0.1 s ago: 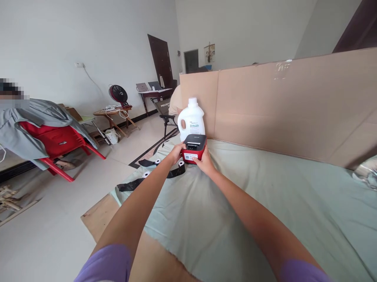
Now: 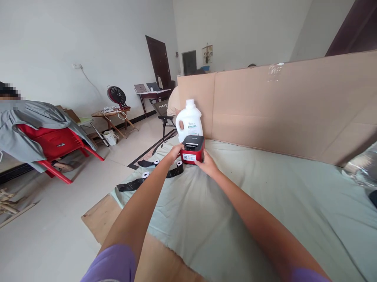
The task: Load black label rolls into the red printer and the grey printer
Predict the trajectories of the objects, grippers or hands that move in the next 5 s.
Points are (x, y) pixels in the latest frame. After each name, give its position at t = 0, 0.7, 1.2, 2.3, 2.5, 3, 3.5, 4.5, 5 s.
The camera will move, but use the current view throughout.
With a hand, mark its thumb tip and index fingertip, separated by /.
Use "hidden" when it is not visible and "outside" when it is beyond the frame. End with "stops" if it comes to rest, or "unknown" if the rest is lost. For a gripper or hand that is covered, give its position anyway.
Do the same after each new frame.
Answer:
small grey printer: hidden outside (356, 238) (295, 236) (294, 232) (293, 229) (294, 234) (297, 232) (288, 220)
black label roll: hidden outside outside (282, 244) (279, 242) (277, 238) (277, 242) (269, 233) (269, 218)
black label roll: (177, 168) (172, 175) (168, 177) stops
left hand: (184, 148)/(185, 144) (175, 176)/(172, 169) (217, 186)/(214, 175) (246, 215)/(257, 197) (247, 215)/(257, 198) (254, 202)/(253, 204) (256, 204)/(253, 206) (259, 202)/(266, 189) (259, 181)/(253, 190)
right hand: (194, 161)/(200, 146) outside (292, 211)/(322, 193) (294, 217)/(285, 203) (292, 217)/(283, 205) (290, 216)/(283, 205) stops

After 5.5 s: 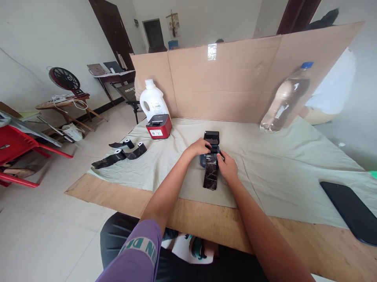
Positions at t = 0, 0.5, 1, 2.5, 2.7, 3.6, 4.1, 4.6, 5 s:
black label roll: (211, 157) (211, 155) (198, 139) (176, 129) (162, 140) (151, 151) stops
black label roll: (139, 150) (139, 150) (139, 150) (139, 150) (139, 150) (139, 150) (139, 149) (200, 154) (208, 157)
left hand: (209, 153)/(212, 150) (210, 147)/(213, 145) (198, 132)/(196, 134) (181, 130)/(180, 134) (165, 145)/(162, 142) unknown
right hand: (219, 154)/(219, 150) (219, 154)/(220, 150) (219, 154)/(222, 149) (219, 154)/(220, 150) (219, 154)/(219, 150) (219, 154)/(220, 151) (219, 154)/(220, 151) (204, 138)/(200, 139) (211, 147)/(209, 150)

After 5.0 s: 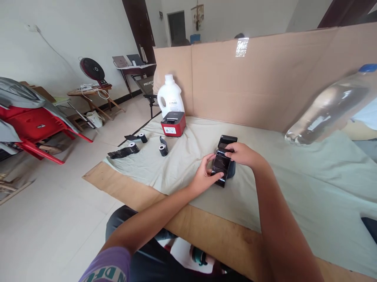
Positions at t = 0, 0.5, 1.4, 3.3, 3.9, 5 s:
small grey printer: (226, 157) (226, 157) (225, 157) (238, 156) (313, 163) (312, 161)
black label roll: (221, 164) (224, 165) (224, 168) (238, 163) (317, 168) (325, 170)
left hand: (223, 173)/(214, 155) (227, 179)/(223, 171) (225, 176)/(223, 172) (234, 172)/(234, 148) unknown
right hand: (227, 154)/(224, 157) (228, 149)/(225, 153) (231, 142)/(233, 137) (245, 156)/(240, 149) (345, 157)/(318, 161) unknown

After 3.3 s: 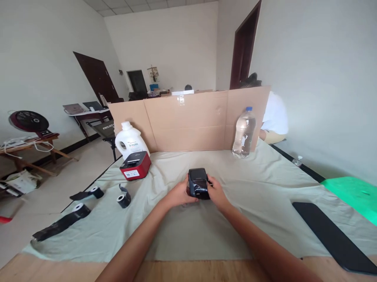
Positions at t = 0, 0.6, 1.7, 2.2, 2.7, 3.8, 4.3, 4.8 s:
red printer with black lid: (135, 166) (135, 166) (135, 165) (147, 154) (186, 183) (188, 187) stops
small grey printer: (198, 183) (252, 169) stops
black label roll: (200, 189) (255, 173) (260, 173) stops
right hand: (204, 180)/(200, 174) (264, 160)/(255, 167) unknown

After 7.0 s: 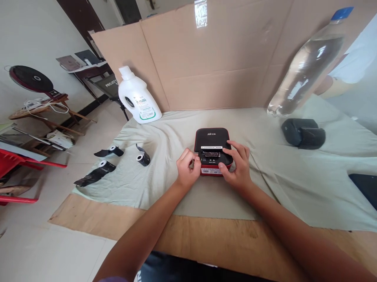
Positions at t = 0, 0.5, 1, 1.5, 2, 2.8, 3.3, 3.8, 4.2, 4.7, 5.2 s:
red printer with black lid: (213, 151) (211, 151) (211, 156) (210, 156) (212, 156) (211, 156) (211, 153) (210, 153) (210, 154) (210, 143) (210, 150)
black label roll: hidden hidden hidden hidden hidden hidden hidden hidden (210, 141) (129, 149) (125, 158)
left hand: (197, 156)/(196, 165) (197, 154)/(193, 165) (196, 156)/(194, 165) (196, 157)/(196, 163) (193, 156)/(196, 159) (191, 153)/(196, 149) (192, 154)/(200, 151) (193, 153)/(201, 148) (194, 153)/(201, 148) (200, 154)/(204, 150) (196, 154)/(202, 146)
right hand: (221, 163)/(222, 152) (221, 161)/(222, 154) (220, 159)/(222, 152) (218, 160)/(223, 151) (220, 160)/(224, 150) (220, 164)/(225, 146) (230, 150)/(226, 144) (216, 145)/(211, 148) (211, 145)/(210, 142) (127, 151)/(129, 140) (126, 156)/(123, 150)

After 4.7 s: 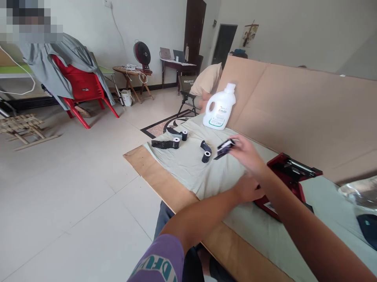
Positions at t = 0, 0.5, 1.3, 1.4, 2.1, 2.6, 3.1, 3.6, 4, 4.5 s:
red printer with black lid: (286, 185) (289, 192) (289, 187) (291, 188) (308, 200) (308, 200) (308, 200) (308, 200) (305, 197) (298, 197)
black label roll: (206, 155) (206, 155) (236, 152) (255, 159) (291, 187) (288, 186) (283, 184) (298, 198) (296, 200) (290, 210)
black label roll: (226, 147) (193, 146) stops
right hand: (226, 149)/(227, 141) (197, 146)/(195, 139) (241, 158)/(241, 150) (262, 166)/(262, 156) (311, 193)/(312, 186) (293, 193)/(293, 189) (287, 190)/(285, 185) (326, 189)/(317, 187) (325, 182)/(314, 179) (310, 202)/(304, 195)

